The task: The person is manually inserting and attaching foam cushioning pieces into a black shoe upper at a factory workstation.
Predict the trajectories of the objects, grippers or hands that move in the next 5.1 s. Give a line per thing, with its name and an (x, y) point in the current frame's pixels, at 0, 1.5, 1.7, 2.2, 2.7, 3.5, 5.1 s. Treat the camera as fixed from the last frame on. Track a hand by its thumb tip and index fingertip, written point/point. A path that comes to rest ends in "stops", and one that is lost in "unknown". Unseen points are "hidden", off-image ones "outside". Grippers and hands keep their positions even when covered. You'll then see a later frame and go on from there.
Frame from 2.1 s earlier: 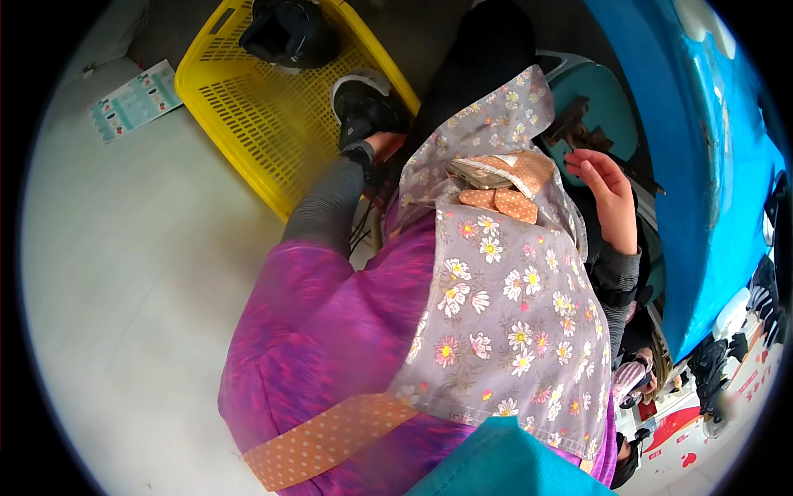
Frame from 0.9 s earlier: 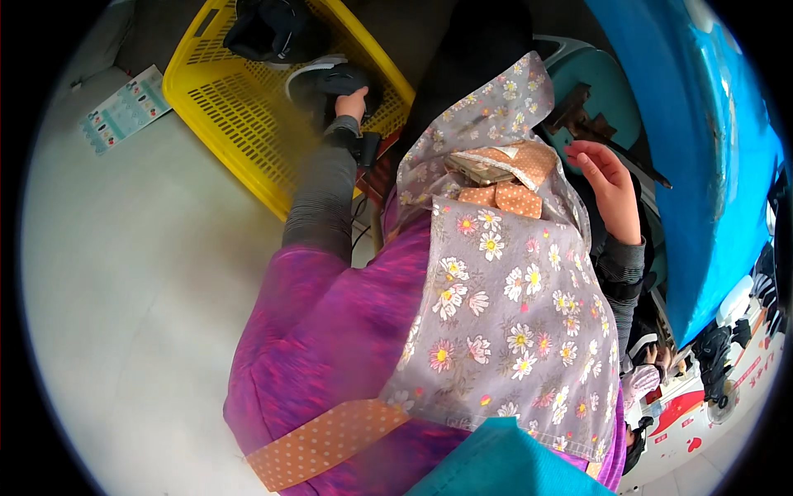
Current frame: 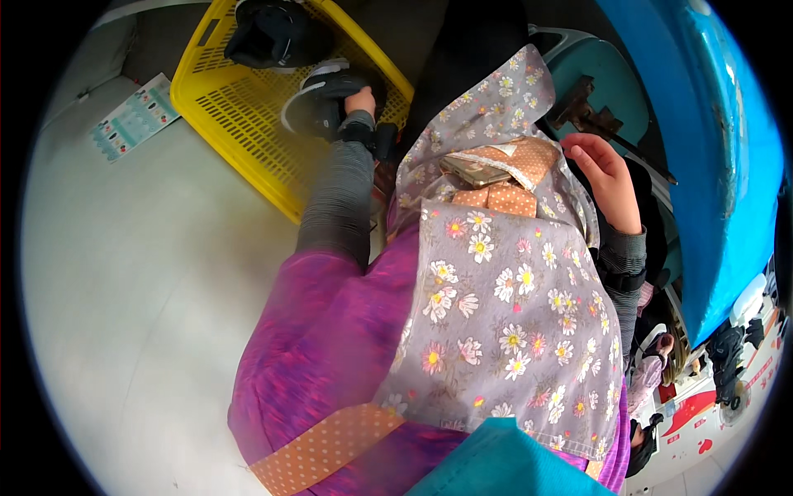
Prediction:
black shoe upper with white edge: (330, 99) (339, 88) (338, 91) (340, 86) (352, 74) (356, 75) (342, 81)
left hand: (371, 83)/(361, 93) (344, 82)/(350, 95) (345, 77)/(352, 95) (353, 72)/(342, 85) (384, 93)/(372, 91) (379, 101)/(363, 106) (364, 106)/(356, 104)
right hand: (573, 151)/(566, 142) (574, 159)/(571, 150) (571, 158)/(569, 151) (577, 163)/(574, 155) (573, 161)/(569, 152) (570, 149)/(565, 139) (614, 222)/(602, 193)

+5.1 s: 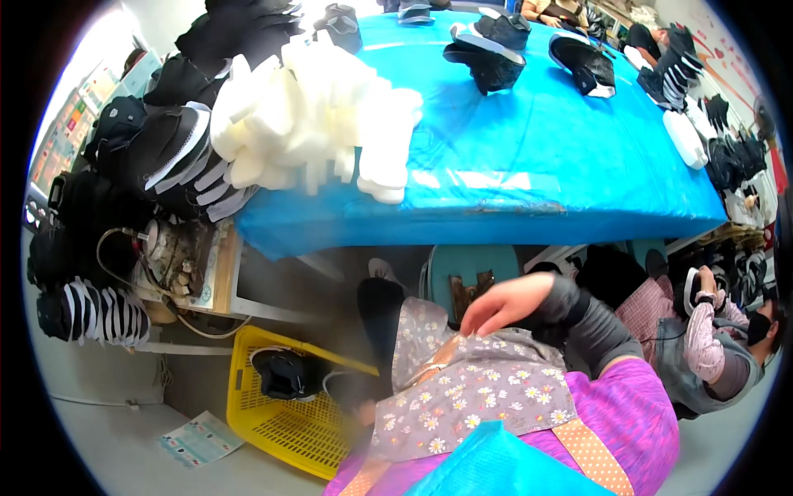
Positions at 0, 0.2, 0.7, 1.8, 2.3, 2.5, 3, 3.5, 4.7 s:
black shoe upper with white edge: (487, 62) (487, 62) (483, 61) (500, 171) (503, 185) (493, 178) (482, 177) (492, 180) (497, 180)
small stack of white foam strips: (387, 151) (387, 151) (387, 151) (387, 151) (387, 151) (387, 151) (408, 139) (409, 148) (414, 146)
left hand: (371, 400)/(366, 402) (370, 401)/(362, 402) (340, 375)/(336, 369) (464, 194)/(428, 163) (443, 175)/(431, 147) (441, 174)/(430, 147) (400, 178)/(383, 151) (381, 182)/(367, 167) (362, 187)/(353, 169)
right hand: (481, 331)/(468, 328) (477, 124)/(473, 111) (462, 67)/(471, 45) (541, 196)/(538, 197) (471, 143)/(489, 132) (501, 129)/(504, 121) (510, 151)/(509, 148) (510, 153)/(509, 149) (505, 160)/(511, 155)

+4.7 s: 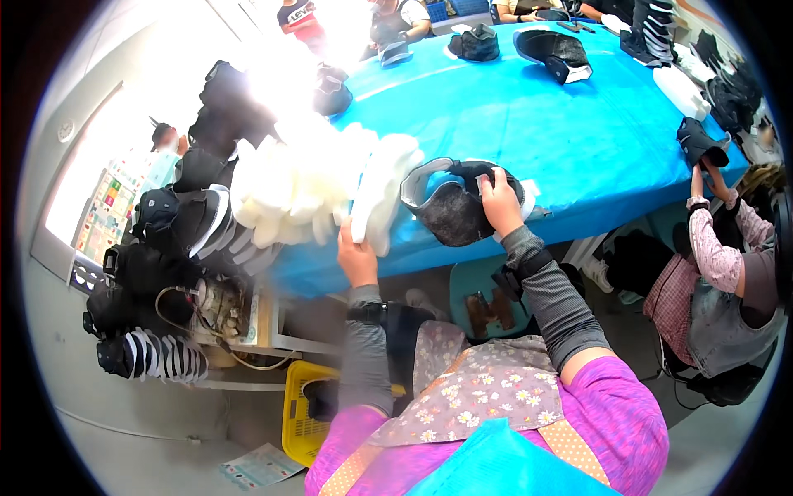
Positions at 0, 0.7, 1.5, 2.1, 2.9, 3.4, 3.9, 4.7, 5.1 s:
black shoe upper with white edge: (461, 202) (441, 206) stops
white foam cushioning strip: (368, 192) (380, 187) (414, 236) (396, 248) (424, 270) (426, 272) (427, 269) (428, 269) (472, 229)
small stack of white foam strips: (392, 188) (399, 166) (382, 201) stops
left hand: (361, 231)/(350, 218) (377, 223)/(360, 211) (376, 252)/(349, 215) (323, 273)/(302, 251) (439, 317)/(401, 264) (449, 314)/(403, 264) (442, 318)/(398, 264) (447, 309)/(402, 258) (440, 251)/(401, 211)
right hand: (482, 177)/(490, 170) (385, 213)/(372, 200) (422, 250)/(417, 215) (483, 231)/(478, 184) (450, 304)/(437, 241) (448, 305)/(432, 247) (452, 290)/(434, 240) (453, 294)/(435, 246) (484, 248)/(492, 214)

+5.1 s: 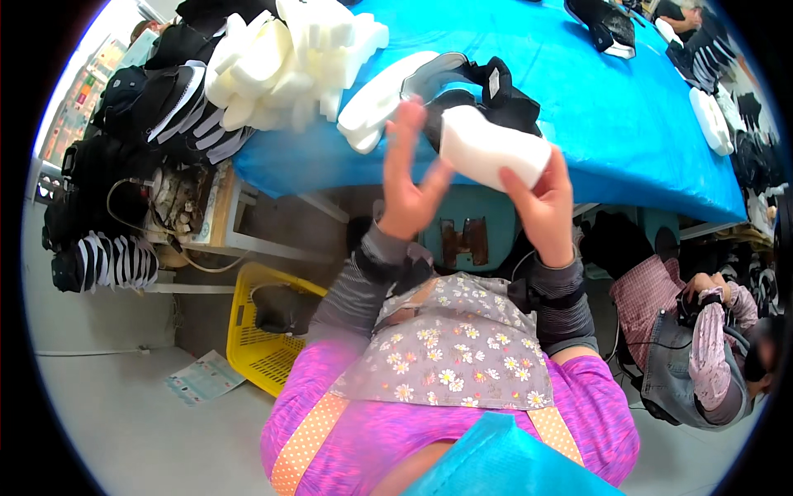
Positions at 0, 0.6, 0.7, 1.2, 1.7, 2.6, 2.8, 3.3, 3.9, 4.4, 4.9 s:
black shoe upper with white edge: (481, 97) (470, 139) (468, 136) (472, 125) (472, 124) (463, 130) (464, 128) (476, 121) (482, 120) stops
white foam cushioning strip: (493, 149) (440, 99) (447, 114) (460, 126) (458, 127) (443, 129) (441, 130) (436, 135) (436, 133) (440, 127) (446, 126)
left hand: (449, 163)/(415, 106) (434, 143)/(407, 120) (442, 149)/(412, 122) (448, 146)/(404, 118) (451, 149)/(411, 119) (426, 127)/(413, 122) (416, 129)/(410, 124) (425, 131)/(421, 112) (421, 134)/(400, 83) (427, 119)/(429, 85) (439, 117)/(452, 90)
right hand: (503, 173)/(519, 140) (465, 111)/(462, 74) (474, 124)/(468, 90) (491, 134)/(478, 109) (484, 136)/(476, 110) (467, 136)/(455, 110) (468, 137)/(453, 113) (468, 136)/(454, 116) (454, 140)/(461, 112) (453, 138)/(464, 113) (463, 135)/(467, 107)

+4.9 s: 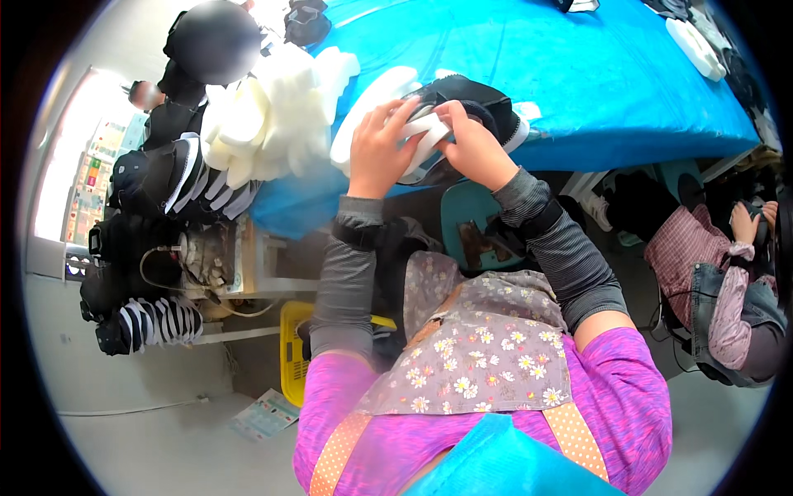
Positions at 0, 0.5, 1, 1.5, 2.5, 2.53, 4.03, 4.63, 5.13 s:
black shoe upper with white edge: (456, 119) (457, 128) (449, 137) (450, 137) (444, 140) (443, 142) (434, 144) (438, 143) (443, 141)
white foam cushioning strip: (424, 136) (419, 131) (413, 136) (414, 132) (420, 125) (420, 126) (410, 121) stops
left hand: (414, 131)/(416, 101) (401, 105)/(395, 86) (404, 170)/(402, 147) (391, 164)/(392, 144) (393, 149)/(400, 128) (393, 151)/(400, 125) (384, 153)/(386, 127) (394, 148)/(394, 128) (389, 155)/(396, 131)
right hand: (444, 140)/(440, 112) (441, 129)/(440, 108) (439, 133)/(431, 119) (443, 133)/(433, 121) (448, 124)/(443, 116) (448, 121)/(443, 113) (441, 111)/(440, 101) (439, 114)/(439, 105) (438, 125)/(435, 119)

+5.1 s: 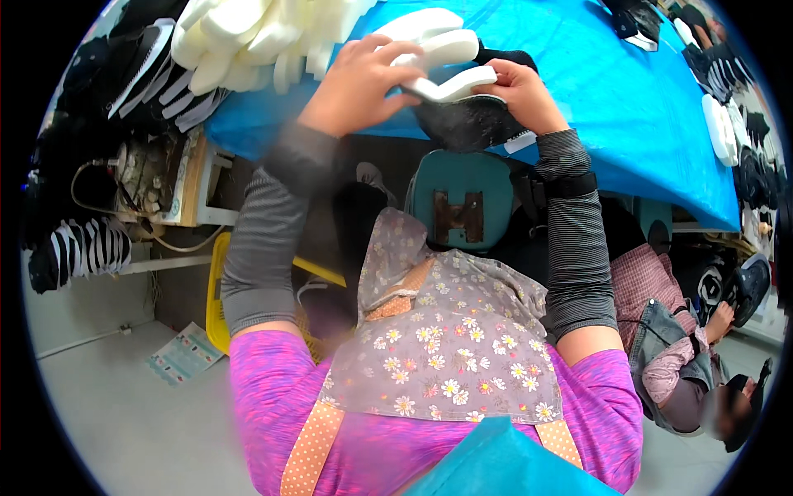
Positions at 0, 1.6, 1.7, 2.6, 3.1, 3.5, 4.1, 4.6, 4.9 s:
black shoe upper with white edge: (473, 107) (493, 106) (493, 107) (485, 94) (492, 128) (526, 132) (458, 146) (409, 180) (438, 191)
white foam cushioning strip: (444, 77) (464, 88) (465, 87) (429, 98) (422, 155) (386, 168) hidden hidden hidden
left hand: (406, 99)/(427, 76) (472, 107)/(452, 101) (472, 106)/(452, 101) (465, 148)/(454, 129) (472, 234)/(473, 186) (408, 192)/(381, 149) (442, 234)/(392, 154) (276, 152)/(283, 154) (307, 158)/(311, 149)
right hand: (471, 86)/(468, 79) (478, 92)/(472, 83) (478, 91)/(472, 82) (531, 99)/(539, 89) (538, 99)/(520, 102) (591, 179)/(577, 123) (434, 253)/(449, 204) (472, 251)/(478, 242) (529, 286)/(528, 259)

